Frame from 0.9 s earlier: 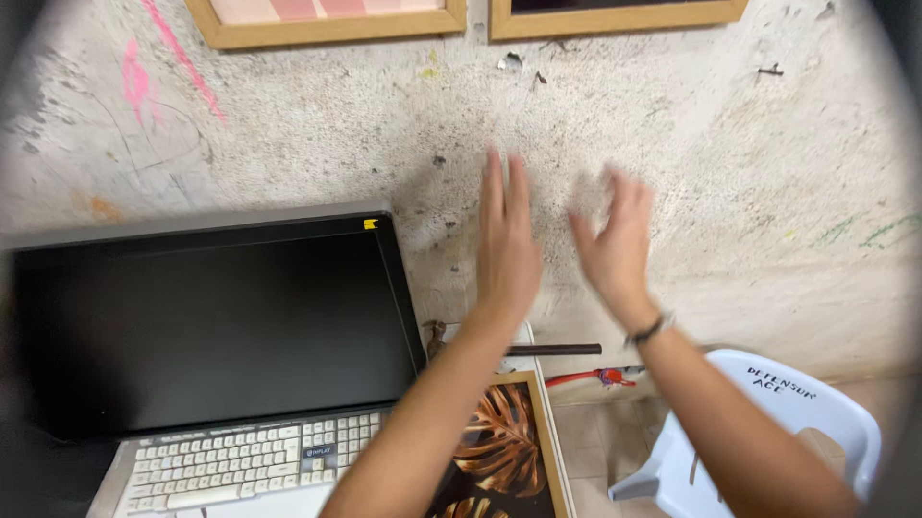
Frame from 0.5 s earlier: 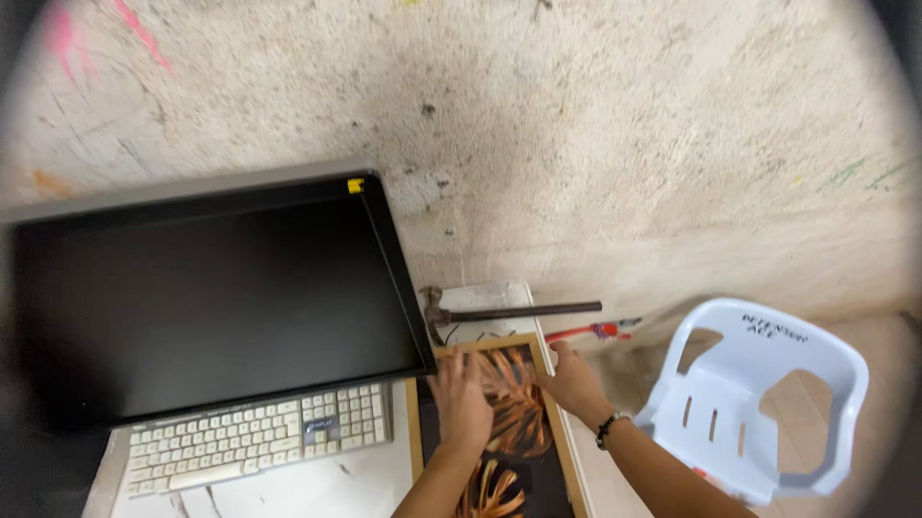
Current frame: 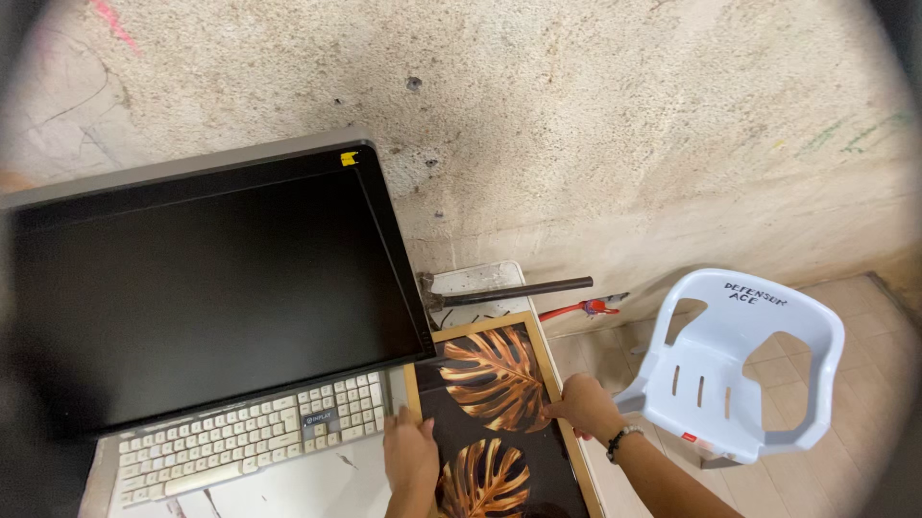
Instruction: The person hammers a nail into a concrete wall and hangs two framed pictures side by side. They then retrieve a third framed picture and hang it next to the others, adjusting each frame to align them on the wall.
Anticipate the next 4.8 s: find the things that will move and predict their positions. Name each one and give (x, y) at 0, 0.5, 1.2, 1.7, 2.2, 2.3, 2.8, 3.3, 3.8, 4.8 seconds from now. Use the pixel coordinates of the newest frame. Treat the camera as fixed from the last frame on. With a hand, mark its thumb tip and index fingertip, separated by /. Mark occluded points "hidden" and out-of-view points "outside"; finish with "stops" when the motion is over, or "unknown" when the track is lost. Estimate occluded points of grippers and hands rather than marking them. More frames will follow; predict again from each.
wood-framed copper monstera leaf picture: (497, 433) (509, 421) (693, 217) outside outside outside outside outside outside outside
left hand: (432, 423)/(407, 411) (435, 416)/(426, 412) (553, 255)/(528, 226) outside outside outside outside outside outside outside
right hand: (546, 414)/(571, 419) (559, 400)/(579, 401) (714, 272)/(723, 263) outside outside outside outside outside outside outside

